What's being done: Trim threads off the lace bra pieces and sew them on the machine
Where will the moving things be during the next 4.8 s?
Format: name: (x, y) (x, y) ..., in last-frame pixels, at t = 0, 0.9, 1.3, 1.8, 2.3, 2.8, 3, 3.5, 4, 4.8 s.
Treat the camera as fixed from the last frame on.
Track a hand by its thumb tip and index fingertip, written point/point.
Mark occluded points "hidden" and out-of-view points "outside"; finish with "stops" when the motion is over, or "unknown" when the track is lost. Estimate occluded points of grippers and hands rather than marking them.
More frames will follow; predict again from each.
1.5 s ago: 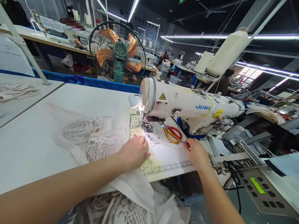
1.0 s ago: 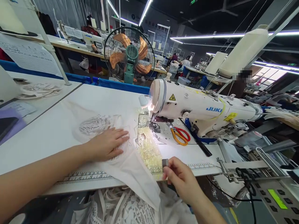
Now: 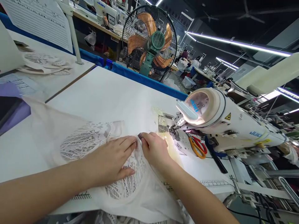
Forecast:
pale lace bra piece: (108, 156) (104, 156) (104, 156) (104, 155) (103, 154) (104, 153) (104, 152) (106, 151) (99, 148) (100, 145)
small flat metal blade: (140, 136) (140, 144) (137, 139) (139, 143) (141, 147) (146, 154) (148, 158) (146, 152) (145, 148) (148, 152)
left hand: (132, 168)/(136, 146) (134, 165)/(136, 146) (133, 167)/(138, 150) (131, 168)/(139, 151) (129, 179)/(139, 158) (130, 177)/(142, 158) (131, 177)/(143, 157) (131, 174)/(140, 155) (132, 163)/(141, 153) (131, 164)/(141, 154)
right hand: (143, 141)/(140, 141) (145, 151)/(142, 154) (140, 146)/(138, 145) (149, 156)/(145, 159) (145, 154)/(142, 152) (155, 168)/(150, 170) (154, 163)/(149, 161) (159, 173)/(154, 177) (151, 154)/(146, 151) (154, 158)/(150, 159)

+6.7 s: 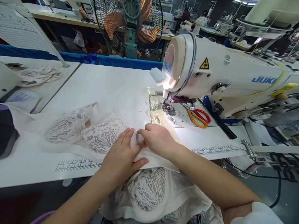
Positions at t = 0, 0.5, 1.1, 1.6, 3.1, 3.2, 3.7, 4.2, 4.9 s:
pale lace bra piece: (91, 134) (93, 134) (95, 133) (96, 133) (100, 135) (101, 135) (100, 134) (100, 134) (104, 135)
small flat metal blade: (138, 133) (144, 134) (141, 134) (145, 135) (157, 140) (158, 140) (159, 140) (152, 139) (164, 143)
left hand: (145, 158)/(145, 140) (146, 158)/(147, 141) (145, 158)/(146, 141) (146, 157)/(148, 141) (159, 166)/(160, 148) (159, 166)/(161, 148) (159, 166)/(161, 149) (159, 167)/(158, 151) (170, 172)/(170, 152)
right hand: (145, 139)/(143, 138) (152, 139)/(147, 138) (148, 139)/(146, 139) (153, 139)/(149, 139) (165, 147)/(163, 148) (173, 149)/(170, 151) (165, 144)/(161, 145) (161, 146)/(160, 148) (170, 148)/(165, 146)

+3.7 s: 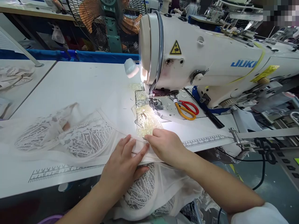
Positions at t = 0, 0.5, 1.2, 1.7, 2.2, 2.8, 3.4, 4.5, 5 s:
pale lace bra piece: (75, 138) (75, 139) (77, 140) (83, 137) (80, 140) (61, 149) (99, 151) (98, 146) (101, 146)
small flat metal blade: (144, 138) (137, 138) (150, 140) (158, 144) hidden hidden hidden hidden (159, 141)
left hand: (146, 164)/(146, 147) (146, 165)/(144, 149) (157, 169)/(156, 149) (158, 166)/(157, 148) (153, 166)/(158, 149) (140, 167)/(148, 162) (132, 203)/(138, 193) (135, 159)/(143, 148) (153, 169)/(155, 152)
right hand: (151, 142)/(147, 142) (146, 144)/(146, 146) (155, 145)/(152, 143) (165, 148)/(162, 149) (173, 147)/(164, 140) (158, 144)/(156, 148) (165, 150)/(168, 151) (163, 141)/(163, 143) (161, 151)/(158, 150)

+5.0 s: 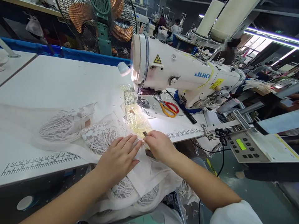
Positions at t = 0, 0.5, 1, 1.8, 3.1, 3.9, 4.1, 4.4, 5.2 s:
pale lace bra piece: (91, 136) (92, 136) (91, 135) (91, 133) (85, 133) (106, 113) (106, 113) (110, 115) (104, 129)
small flat metal blade: (145, 134) (140, 137) (144, 134) (149, 129) hidden (181, 111) (180, 114) hidden hidden
strip of white elastic: hidden hidden hidden (140, 136) (191, 152) hidden hidden hidden hidden
left hand: (140, 155)/(142, 142) (138, 156)/(142, 144) (137, 157)/(142, 144) (130, 165)/(133, 145) (115, 147)/(125, 139) (129, 120)/(132, 114) (126, 118)/(130, 114) (129, 119)/(132, 116) (125, 121)/(123, 125)
right hand: (147, 142)/(144, 142) (144, 140)/(143, 141) (151, 142)/(147, 139) (151, 134)/(152, 135) (200, 157)/(202, 163) (180, 112)/(179, 110) (182, 115)/(180, 115) (157, 123)/(156, 124) (137, 137)/(132, 134)

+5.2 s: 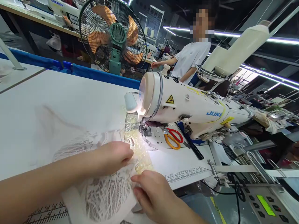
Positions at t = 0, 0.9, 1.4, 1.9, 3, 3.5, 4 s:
pale lace bra piece: (96, 171) (110, 164) (100, 170) (106, 157) (110, 152) (110, 150) (113, 146)
left hand: (124, 156)/(121, 161) (132, 140)/(135, 136) (116, 178)/(128, 160) (137, 156)/(138, 140) (141, 149)/(139, 138) (141, 147)/(138, 139) (126, 159)/(126, 148)
right hand: (137, 188)/(131, 181) (146, 169)/(140, 170) (146, 169)/(140, 170) (146, 167)/(140, 168) (146, 159)/(141, 156) (145, 157)/(140, 155) (148, 156)/(142, 152)

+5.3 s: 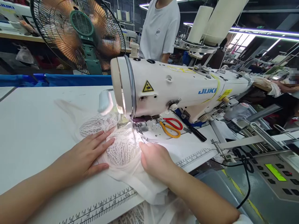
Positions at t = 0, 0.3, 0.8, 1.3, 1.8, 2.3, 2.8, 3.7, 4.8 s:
pale lace bra piece: (114, 142) (114, 140) (115, 136) (117, 133) (117, 129) (117, 129) (117, 129) (116, 126) (117, 123)
left hand: (107, 161)/(114, 140) (107, 157)/(114, 137) (105, 152)/(112, 132) (105, 143)/(111, 126) (103, 133)/(104, 120) (127, 172)/(130, 157) (129, 168)/(130, 148) (132, 164)/(132, 139) (137, 165)/(143, 160)
right hand: (146, 156)/(141, 152) (145, 152)/(141, 151) (145, 150)/(141, 148) (147, 149)/(139, 140) (150, 158)/(136, 135) (145, 153)/(138, 146) (145, 153)/(139, 148) (140, 157)/(136, 152) (150, 156)/(144, 159)

